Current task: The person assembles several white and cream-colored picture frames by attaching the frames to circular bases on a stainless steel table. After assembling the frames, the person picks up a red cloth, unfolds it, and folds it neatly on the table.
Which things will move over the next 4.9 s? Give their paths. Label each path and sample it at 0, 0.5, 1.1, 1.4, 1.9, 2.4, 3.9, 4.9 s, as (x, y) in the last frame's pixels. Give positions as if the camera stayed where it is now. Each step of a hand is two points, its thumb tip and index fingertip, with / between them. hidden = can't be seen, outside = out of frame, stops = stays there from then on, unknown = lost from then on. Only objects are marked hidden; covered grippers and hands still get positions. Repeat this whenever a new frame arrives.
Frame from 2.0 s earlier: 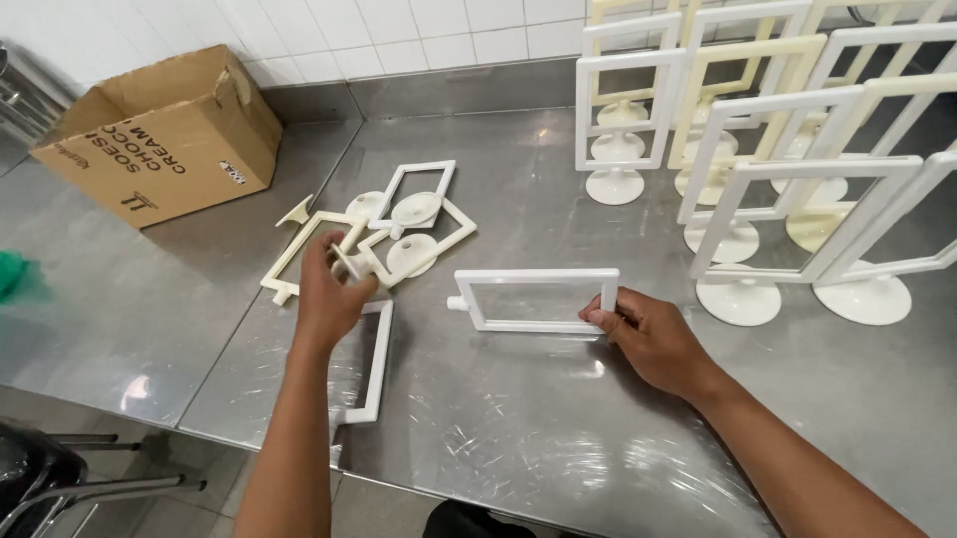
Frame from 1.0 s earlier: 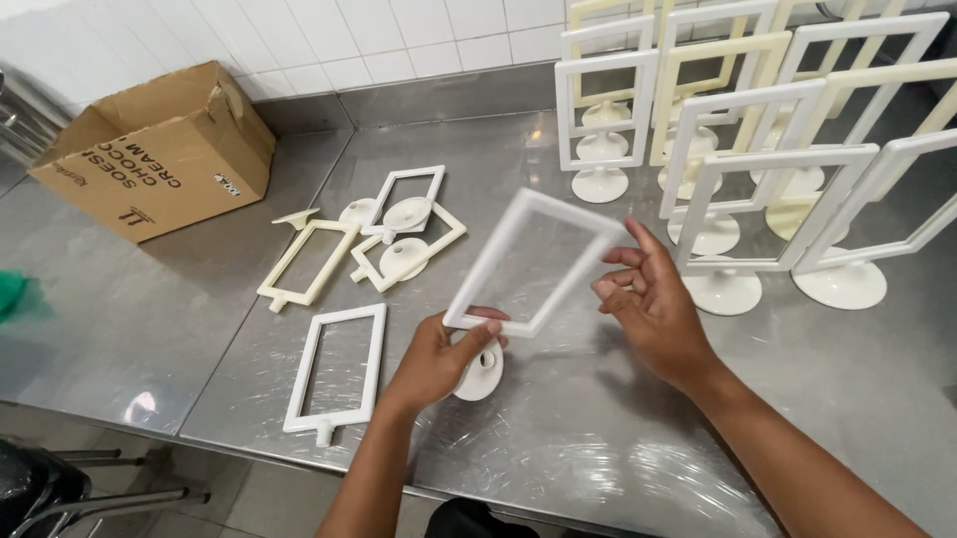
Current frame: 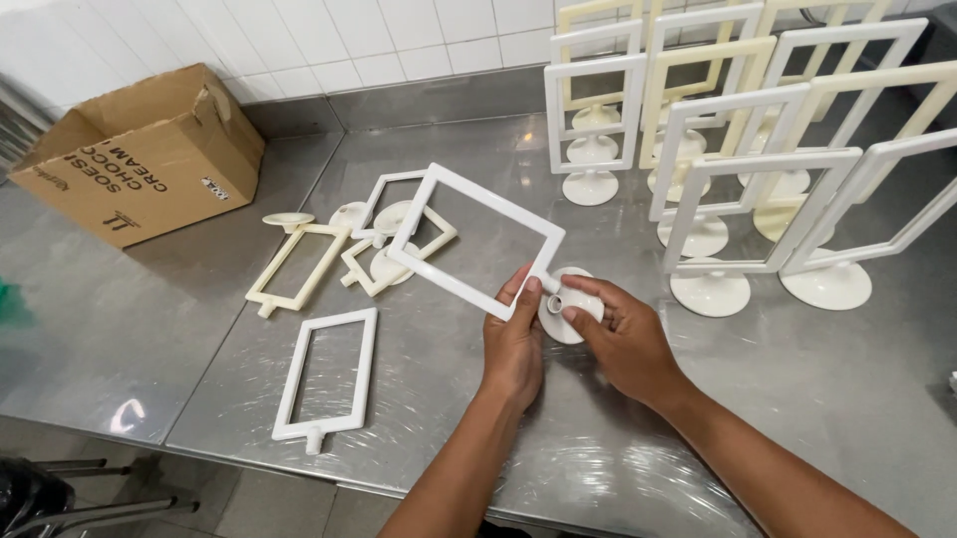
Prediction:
white picture frame: (476, 241) (478, 271) (462, 268) (469, 264) (488, 261) (487, 261) (492, 259) (496, 242)
white round base: (570, 305) (593, 278) (575, 286) (583, 289) (599, 305) (597, 302) (597, 303) (582, 301)
left hand: (537, 282)/(533, 269) (561, 297)/(544, 282) (540, 291)/(531, 279) (547, 294)/(539, 280) (566, 307)/(558, 288) (561, 303)/(555, 286) (566, 301)/(560, 286) (558, 299)/(548, 283)
right hand: (572, 313)/(564, 276) (591, 296)/(628, 232) (568, 332)/(576, 292) (575, 335)/(589, 283) (624, 269)/(587, 271) (633, 268)/(607, 251) (569, 346)/(595, 261) (564, 309)/(596, 257)

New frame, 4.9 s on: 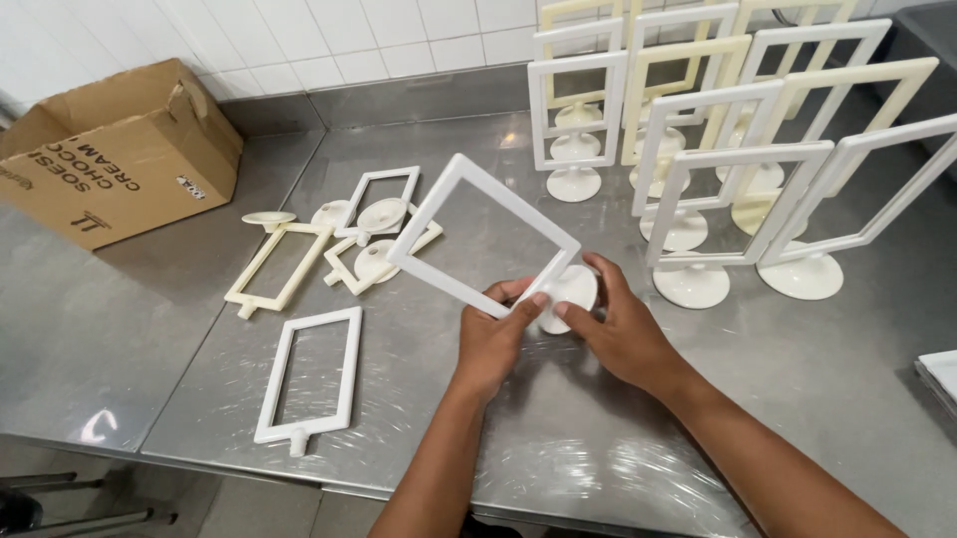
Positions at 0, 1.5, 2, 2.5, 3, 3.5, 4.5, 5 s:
white picture frame: (483, 239) (573, 163) (579, 153) stops
white round base: (568, 297) (575, 236) (578, 225) stops
white picture frame: (309, 375) (309, 375) (309, 375) (309, 375) (312, 375) (366, 320) (507, 294) (508, 293)
left hand: (545, 296)/(535, 280) (543, 222)/(545, 216) (550, 210)/(550, 204) (545, 220)/(520, 208) (392, 352)/(347, 348) (353, 360)/(358, 347) (379, 259)/(377, 247) (369, 265)/(359, 250)
right hand: (551, 306)/(582, 254) (552, 310)/(575, 269) (549, 307)/(571, 269) (550, 310)/(570, 270) (558, 314)/(573, 277) (565, 328)/(565, 277) (571, 308)/(551, 297) (569, 303)/(555, 293)

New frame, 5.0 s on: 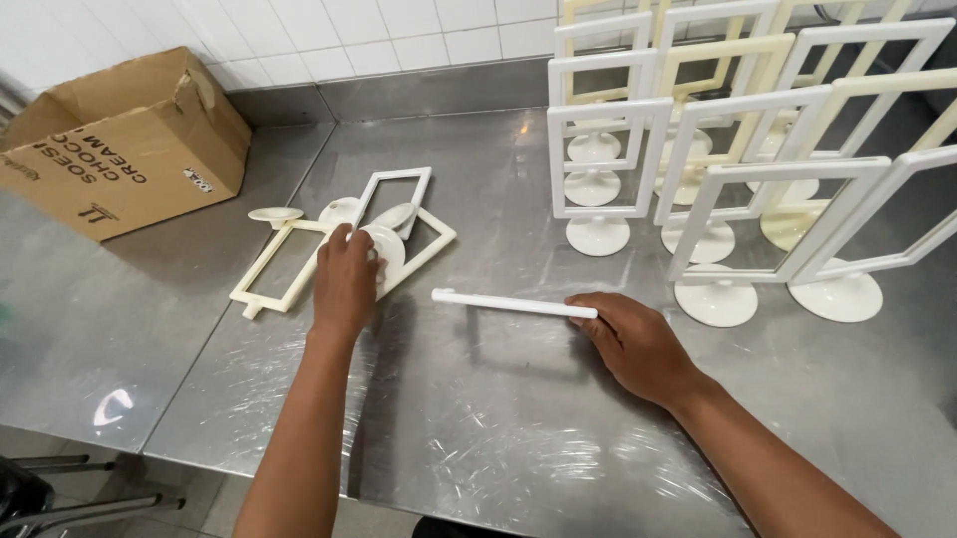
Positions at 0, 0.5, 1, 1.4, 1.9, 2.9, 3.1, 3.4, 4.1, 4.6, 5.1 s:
white round base: (384, 254) (397, 260) (429, 272) (433, 271) (431, 271) (441, 269) (436, 269) (440, 270) (437, 270) (440, 273) (444, 275)
left hand: (376, 265)/(365, 250) (419, 268)/(370, 248) (427, 265)/(440, 264) (435, 268)/(450, 273) (433, 269)/(447, 266) (437, 269)/(455, 274) (437, 271)/(452, 268) (436, 269)/(451, 259) (431, 270)/(451, 268) (437, 275)/(447, 264) (444, 272)/(452, 258)
right hand: (583, 314)/(568, 302) (586, 312)/(572, 306) (596, 310)/(586, 307) (594, 312)/(586, 307) (587, 314)/(618, 251) (588, 330)/(584, 310) (582, 327)/(587, 326) (592, 301)/(590, 295) (586, 321)/(572, 290) (591, 307)/(579, 317) (592, 307)/(577, 330)

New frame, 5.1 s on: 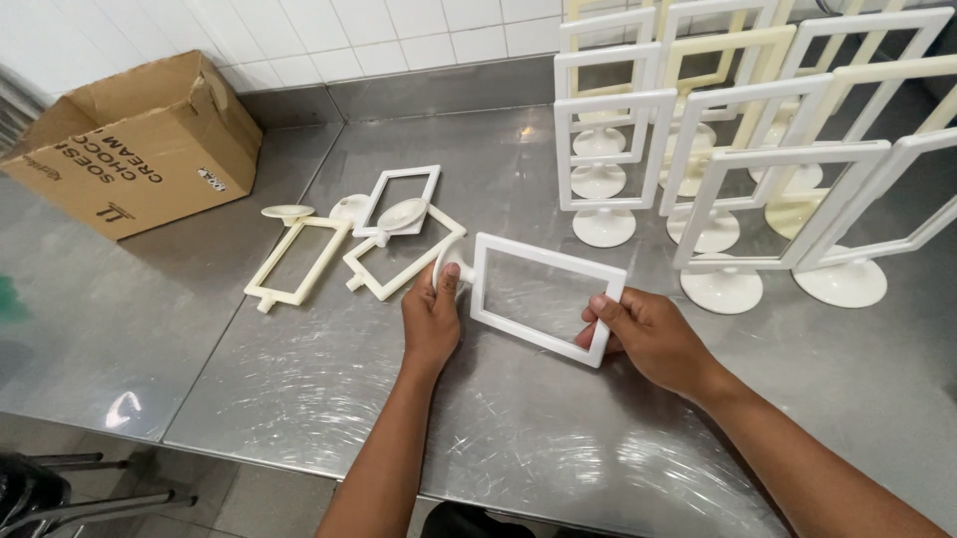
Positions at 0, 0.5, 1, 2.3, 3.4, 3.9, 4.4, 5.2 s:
white picture frame: (546, 297) (569, 297) (570, 280) (570, 225) (622, 202) stops
white round base: (452, 267) (479, 268) (492, 272) (572, 294) (609, 273) stops
left hand: (452, 265)/(459, 251) (475, 305)/(501, 263) (515, 291)/(517, 270) (553, 280)/(550, 267) (615, 342)/(619, 368) unknown
right hand: (598, 297)/(583, 320) (625, 269)/(609, 296) (657, 258)/(600, 276) (561, 350)/(575, 316) (578, 338)/(588, 309) (572, 342)/(578, 306) (572, 343)/(576, 312) (568, 339)/(568, 314)

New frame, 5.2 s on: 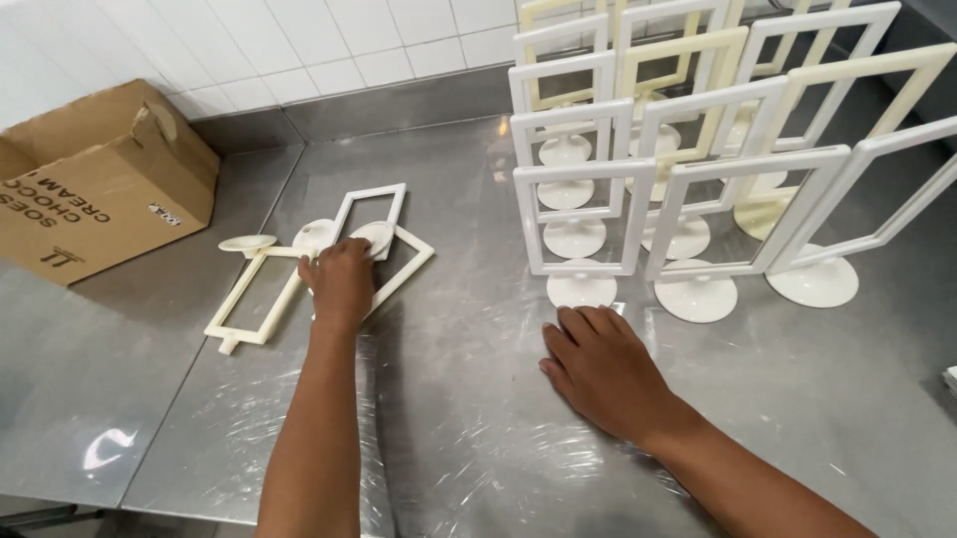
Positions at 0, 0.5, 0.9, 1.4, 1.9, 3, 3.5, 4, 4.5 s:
white round base: (371, 238) (361, 246) (505, 357) (539, 362) (538, 362) (538, 352) (539, 341) (549, 340) (544, 351)
cream picture frame: (377, 269) (377, 269) (377, 269) (377, 269) (382, 274) (385, 316) (398, 366) (419, 365) (416, 357)
left hand: (364, 266)/(366, 245) (351, 263)/(349, 258) (489, 353)/(496, 338) (363, 296)/(349, 269) (391, 319)/(370, 314) (417, 376)/(398, 371) (494, 382)/(466, 412) (517, 374)/(491, 404) (506, 378)/(476, 406)
right hand: (548, 362)/(547, 335) (547, 361)/(544, 332) (539, 364)/(539, 301) (549, 351)/(543, 324) (549, 350)/(543, 325) (548, 369)/(541, 339) (543, 367)/(552, 357) (549, 370)/(559, 366) (548, 410)/(535, 344)

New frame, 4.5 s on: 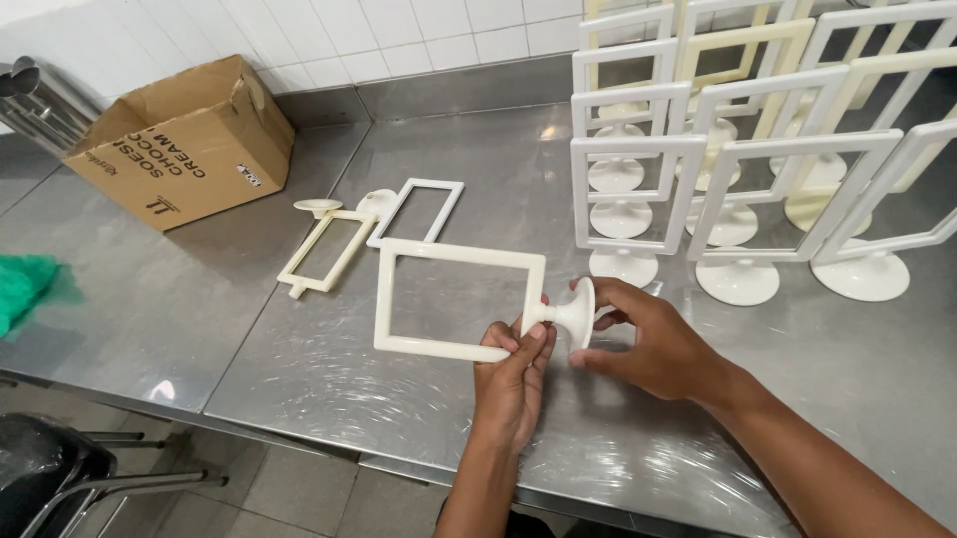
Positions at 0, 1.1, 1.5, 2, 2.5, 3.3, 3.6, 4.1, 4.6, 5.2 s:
white round base: (576, 315) (578, 317) (574, 316) (547, 327) (476, 258) stops
cream picture frame: (459, 300) (462, 299) (423, 299) (395, 308) (417, 311) (529, 302) (536, 295) (541, 293) (576, 261) (584, 255)
off-white round base: (377, 205) (377, 205) (377, 205) (377, 205) (377, 205) (377, 205) (380, 199) (368, 235) (462, 321) (500, 324)
left hand: (538, 331)/(508, 353) (544, 332)/(514, 352) (490, 312)/(471, 319) (464, 341)/(444, 345) (484, 369)/(462, 359) (365, 199)/(361, 183) (367, 205)/(367, 205) (367, 252)/(348, 224) (443, 323)/(456, 330) (482, 323)/(489, 326)
right hand: (575, 360)/(568, 302) (588, 318)/(572, 282) (562, 360)/(580, 303) (555, 366)/(573, 341) (551, 354)/(546, 304) (570, 329)/(565, 334) (576, 327)/(568, 333) (576, 325)/(567, 337) (598, 306)/(591, 296) (604, 299)/(599, 286)

